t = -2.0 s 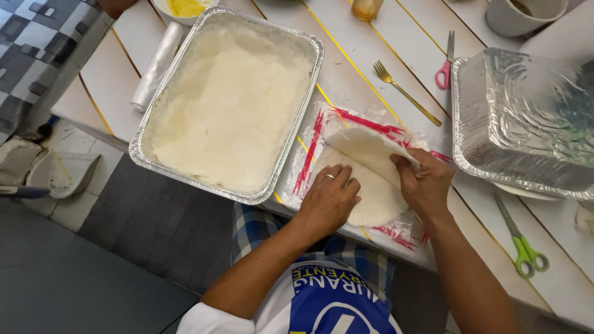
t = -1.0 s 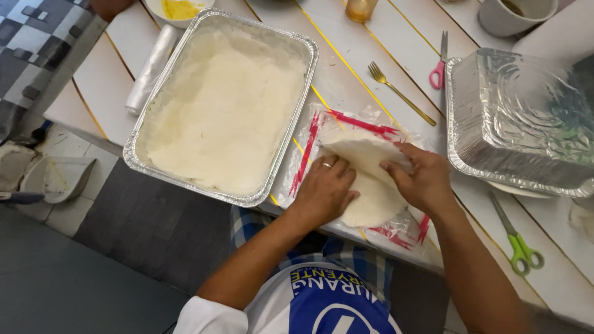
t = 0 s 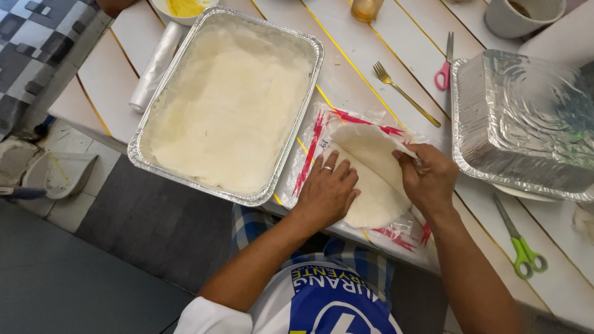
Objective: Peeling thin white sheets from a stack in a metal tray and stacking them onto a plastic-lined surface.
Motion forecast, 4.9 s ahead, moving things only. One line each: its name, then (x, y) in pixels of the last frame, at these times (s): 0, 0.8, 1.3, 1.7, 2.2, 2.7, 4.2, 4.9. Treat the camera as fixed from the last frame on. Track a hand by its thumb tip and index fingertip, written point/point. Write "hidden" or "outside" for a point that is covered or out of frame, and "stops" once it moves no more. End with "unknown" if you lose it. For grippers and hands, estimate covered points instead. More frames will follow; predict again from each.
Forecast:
round thin white wrapper sheet: (373, 150) (374, 160) (373, 160) (377, 155) (381, 171) (390, 174) (394, 159) (395, 160)
left hand: (360, 192)/(355, 172) (368, 199)/(370, 178) (371, 205)/(376, 186) (371, 205)/(375, 187) (407, 165)/(417, 153) (378, 181)/(385, 171) (389, 146)/(389, 139) (393, 146)/(392, 138)
right hand: (396, 150)/(403, 152) (386, 194)/(405, 173) (398, 180)/(395, 178) (398, 174)/(401, 170) (398, 187)/(397, 179) (393, 193)/(397, 185) (399, 181)/(409, 181) (405, 172)/(409, 171)

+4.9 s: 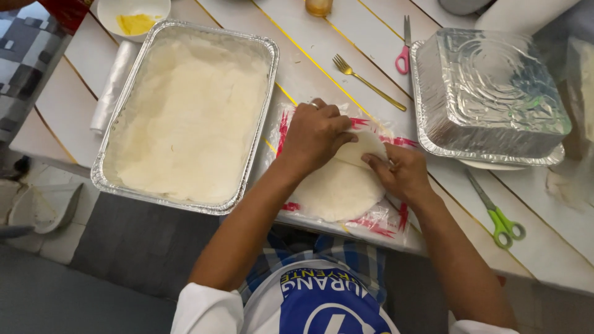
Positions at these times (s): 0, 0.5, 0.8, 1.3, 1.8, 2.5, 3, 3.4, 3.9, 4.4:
round thin white wrapper sheet: (357, 148) (335, 151) (337, 145) (334, 135) (329, 142) (331, 122) (339, 115) (339, 114) (322, 115) (310, 121)
left hand: (351, 135)/(348, 127) (352, 195)/(355, 182) (352, 196)/(355, 182) (352, 196)/(354, 183) (350, 198)/(352, 184) stops
right hand: (371, 159)/(374, 158) (361, 166)/(361, 160) (363, 155)/(366, 150) (363, 138)/(364, 139) (353, 151)/(354, 139) (354, 115)/(354, 111) (363, 110)/(366, 109) (364, 109)/(365, 109) (346, 96)/(338, 94) (335, 97)/(325, 100)

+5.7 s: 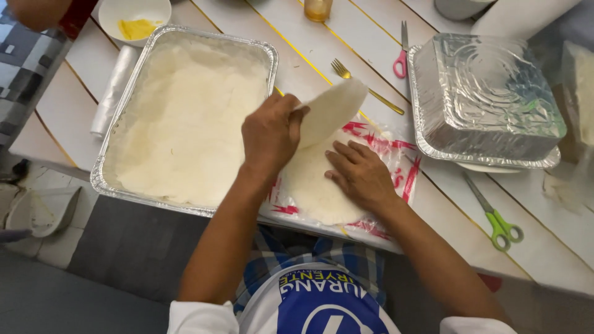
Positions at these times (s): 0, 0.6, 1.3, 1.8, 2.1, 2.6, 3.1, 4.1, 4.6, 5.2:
round thin white wrapper sheet: (329, 111) (302, 77) (338, 168) (334, 168) (333, 172) (327, 177) (328, 179) stops
left hand: (302, 111)/(298, 111) (284, 86)/(276, 89) (344, 224)/(338, 204) (336, 220)/(333, 204) (312, 233)/(313, 226) (301, 221)/(298, 207) (297, 215)/(303, 208) (303, 213)/(304, 208) (308, 217)/(311, 212) (310, 221)/(313, 217)
right hand: (325, 171)/(328, 154) (327, 172)/(328, 155) (384, 183)/(368, 176) (369, 195)/(368, 190) (368, 198)/(374, 197) (353, 226)/(356, 223) (328, 241)/(336, 231) (320, 218)/(319, 215) (316, 216)/(320, 215) (329, 204)/(328, 207)

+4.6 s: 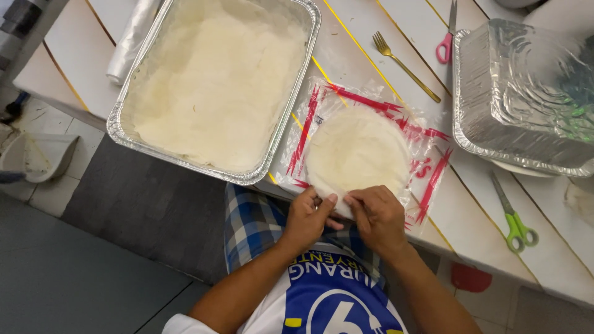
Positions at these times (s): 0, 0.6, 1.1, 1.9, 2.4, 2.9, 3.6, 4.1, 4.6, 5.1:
left hand: (333, 196)/(335, 192) (334, 200)/(336, 197) (325, 193)/(328, 201) (329, 198)/(331, 209) (326, 189)/(327, 198) (327, 189)/(327, 199) (323, 188)/(323, 197) (357, 195)/(355, 174) (361, 181)/(357, 180) (374, 199)/(370, 188)
right hand: (345, 196)/(349, 196) (362, 186)/(360, 188) (350, 200)/(352, 198) (347, 187)/(349, 188) (339, 192)/(344, 187) (345, 181)/(347, 185) (355, 205)/(361, 195) (365, 199)/(367, 197) (393, 206)/(439, 192) (379, 206)/(417, 183)

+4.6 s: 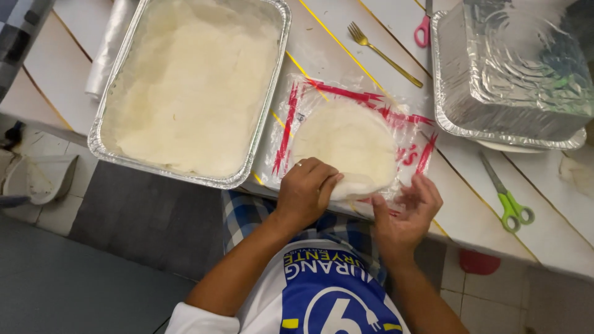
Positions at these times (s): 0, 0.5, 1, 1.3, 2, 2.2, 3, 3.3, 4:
left hand: (340, 175)/(337, 174) (355, 192)/(350, 181) (350, 180)/(346, 182) (355, 186)/(350, 180) (354, 177)/(353, 178) (351, 175)/(353, 178) (358, 182)/(354, 182) (355, 174)/(350, 173) (361, 180)/(356, 180)
right hand: (373, 196)/(417, 178) (361, 198)/(399, 171) (361, 198)/(405, 169) (359, 198)/(406, 168) (359, 199)/(404, 167) (363, 197)/(406, 168) (365, 198)/(411, 170) (363, 199)/(410, 171) (360, 192)/(372, 166)

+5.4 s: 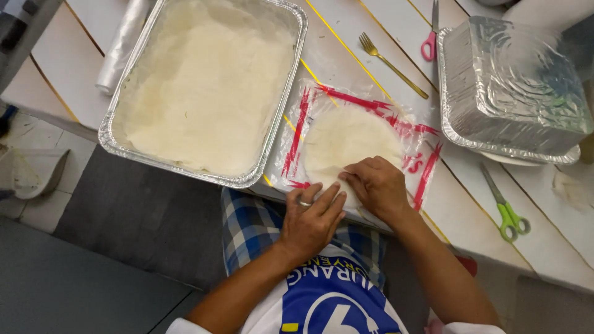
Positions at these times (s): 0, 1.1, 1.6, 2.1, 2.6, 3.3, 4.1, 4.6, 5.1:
left hand: (345, 210)/(346, 194) (350, 214)/(344, 192) (349, 208)/(336, 183) (338, 200)/(328, 171) (330, 189)/(327, 169) (324, 187)/(319, 162) (319, 192)/(312, 168) (317, 183)/(323, 175) (316, 184)/(317, 183)
right hand: (344, 174)/(348, 172) (340, 169)/(343, 164) (345, 161)/(344, 165) (344, 173)/(339, 165) (334, 180)/(332, 161) (339, 176)/(337, 158) (337, 176)/(338, 159) (331, 179)/(334, 164) (332, 177)/(335, 163)

